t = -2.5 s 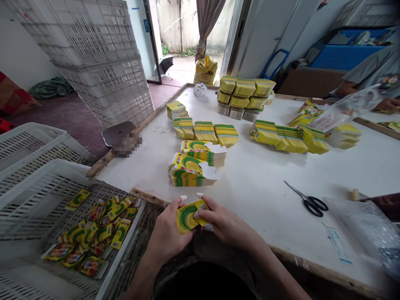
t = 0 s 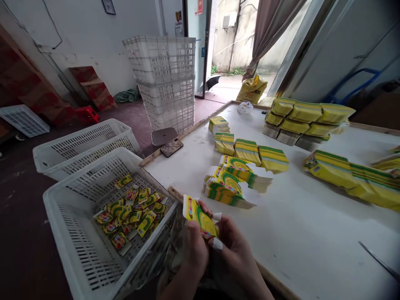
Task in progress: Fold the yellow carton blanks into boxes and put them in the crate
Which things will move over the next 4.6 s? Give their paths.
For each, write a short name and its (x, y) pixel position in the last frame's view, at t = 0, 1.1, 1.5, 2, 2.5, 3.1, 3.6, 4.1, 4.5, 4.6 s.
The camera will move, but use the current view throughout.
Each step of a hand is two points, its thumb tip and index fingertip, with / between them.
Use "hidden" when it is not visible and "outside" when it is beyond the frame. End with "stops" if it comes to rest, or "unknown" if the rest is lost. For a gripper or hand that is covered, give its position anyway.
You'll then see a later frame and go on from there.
yellow carton: (200, 217) (229, 236) (229, 226) (236, 230) (240, 239) (239, 238) (237, 260) (239, 241) stops
left hand: (184, 218)/(202, 210) (199, 218)/(204, 197) (225, 238)/(216, 211) (230, 242)/(230, 220) (229, 249)/(233, 228) (233, 250)/(234, 228) (240, 232)/(239, 237) (243, 257)/(225, 217) (233, 252)/(229, 228) (233, 252)/(229, 228)
right hand: (209, 238)/(211, 220) (252, 240)/(241, 238) (250, 230)/(255, 217) (250, 230)/(237, 223) (240, 232)/(245, 234) (246, 229)/(252, 233) (244, 236)/(253, 243) (248, 228)/(253, 235) (246, 235)/(249, 234) (246, 236)/(248, 235)

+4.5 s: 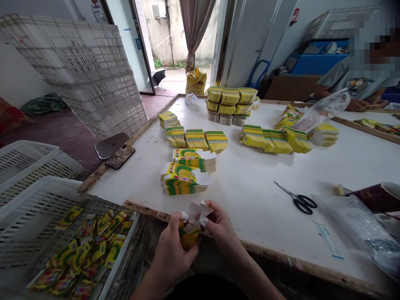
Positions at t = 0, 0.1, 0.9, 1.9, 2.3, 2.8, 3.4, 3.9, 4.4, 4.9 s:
yellow carton: (191, 227) (191, 228) (190, 218) (188, 221) (188, 221) (191, 226) (184, 226) (182, 226) (178, 218) (181, 215)
left hand: (193, 237)/(185, 218) (193, 237)/(185, 218) (185, 228)/(179, 206) (186, 231)/(179, 210) (187, 231)/(180, 210) (189, 240)/(186, 213) (185, 241)/(185, 221) (178, 241)/(182, 228) (175, 214)/(167, 205) (174, 214)/(169, 208)
right hand: (195, 218)/(201, 215) (195, 219)/(200, 216) (194, 221)/(188, 203) (195, 213)/(187, 205) (200, 212)/(190, 203) (195, 222)/(189, 203) (196, 229)/(187, 225) (200, 228)/(185, 229) (203, 219)/(187, 217) (190, 221)/(192, 197)

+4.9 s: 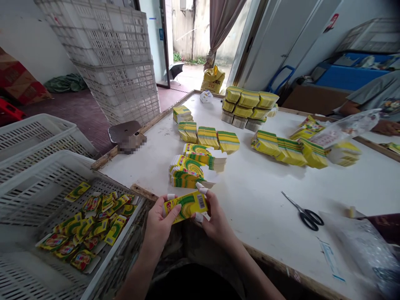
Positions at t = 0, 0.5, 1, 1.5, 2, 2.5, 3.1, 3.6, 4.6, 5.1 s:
yellow carton: (187, 206) (139, 203) hidden hidden hidden hidden hidden hidden hidden hidden
yellow carton: (190, 167) (190, 167) (192, 165) (154, 205) (179, 199) (183, 207) (182, 207) (189, 210) (188, 210) (187, 216)
left hand: (181, 203)/(175, 197) (133, 204)/(126, 203) (135, 201)/(128, 198) (131, 202)/(156, 194) (166, 197)/(172, 195) (189, 219)/(180, 196) (189, 215)/(176, 193) (190, 219)/(185, 208) (190, 216)/(185, 199) (193, 223)/(179, 201)
right hand: (194, 213)/(199, 191) (196, 195)/(191, 185) (201, 176)/(201, 164) (167, 230)/(170, 203) (191, 203)/(189, 205) (198, 206)/(198, 192) (200, 203)/(191, 205) (191, 212)/(186, 205) (187, 215)/(184, 202) (192, 220)/(188, 204)

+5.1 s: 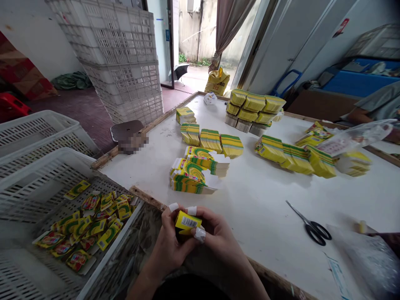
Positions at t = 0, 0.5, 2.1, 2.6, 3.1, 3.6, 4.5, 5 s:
yellow carton: (187, 224) (188, 221) (188, 220) (191, 222) (191, 233) (197, 235) (189, 218) (193, 224)
left hand: (193, 232)/(179, 208) (191, 227)/(177, 208) (199, 236)/(186, 209) (193, 231)/(183, 210) (189, 228)/(182, 213) (191, 230)/(191, 217) (192, 234)/(185, 210) (190, 233)/(184, 204)
right hand: (192, 231)/(188, 212) (190, 227)/(195, 210) (186, 237)/(192, 208) (195, 225)/(194, 212) (197, 236)/(198, 225) (201, 231)/(202, 228) (192, 233)/(191, 207) (203, 210)/(195, 209)

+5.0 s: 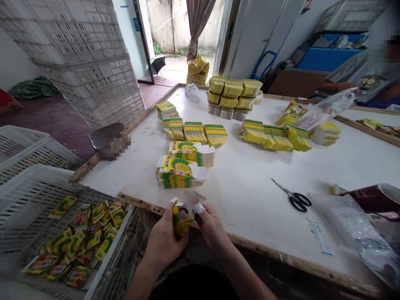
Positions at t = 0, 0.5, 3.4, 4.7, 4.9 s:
yellow carton: (179, 166) (179, 166) (136, 218) (153, 216) (156, 247)
left hand: (183, 228)/(174, 201) (182, 229)/(179, 202) (122, 221)/(154, 204) (127, 212)/(142, 195) (169, 250)/(161, 198)
right hand: (190, 204)/(183, 204) (186, 227)/(174, 201) (156, 235)/(161, 207) (182, 213)/(177, 216) (183, 226)/(177, 232)

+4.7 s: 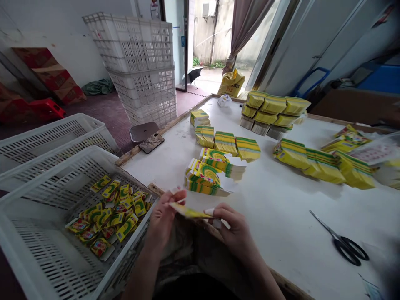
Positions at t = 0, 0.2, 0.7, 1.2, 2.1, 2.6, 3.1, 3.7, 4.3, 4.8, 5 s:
yellow carton: (191, 212) (191, 240) (206, 222) (200, 224) (205, 220) (206, 219) (204, 221) (204, 225) (201, 222) (202, 217) (175, 205)
left hand: (167, 201)/(176, 190) (199, 247)/(190, 197) (207, 236)/(199, 206) (206, 234)/(205, 214) (203, 227)/(200, 208) (202, 227)/(199, 207) (203, 228)/(199, 207) (206, 236)/(206, 210) (202, 236)/(203, 209) (201, 231)/(199, 205) (184, 209)/(176, 196)
right hand: (211, 217)/(206, 219) (212, 230)/(206, 235) (213, 218)/(208, 212) (206, 231)/(197, 203) (211, 220)/(207, 205) (215, 212)/(207, 209) (216, 213)/(213, 212) (219, 230)/(205, 213) (208, 231)/(202, 224) (208, 226)/(207, 198) (207, 212)/(214, 187)

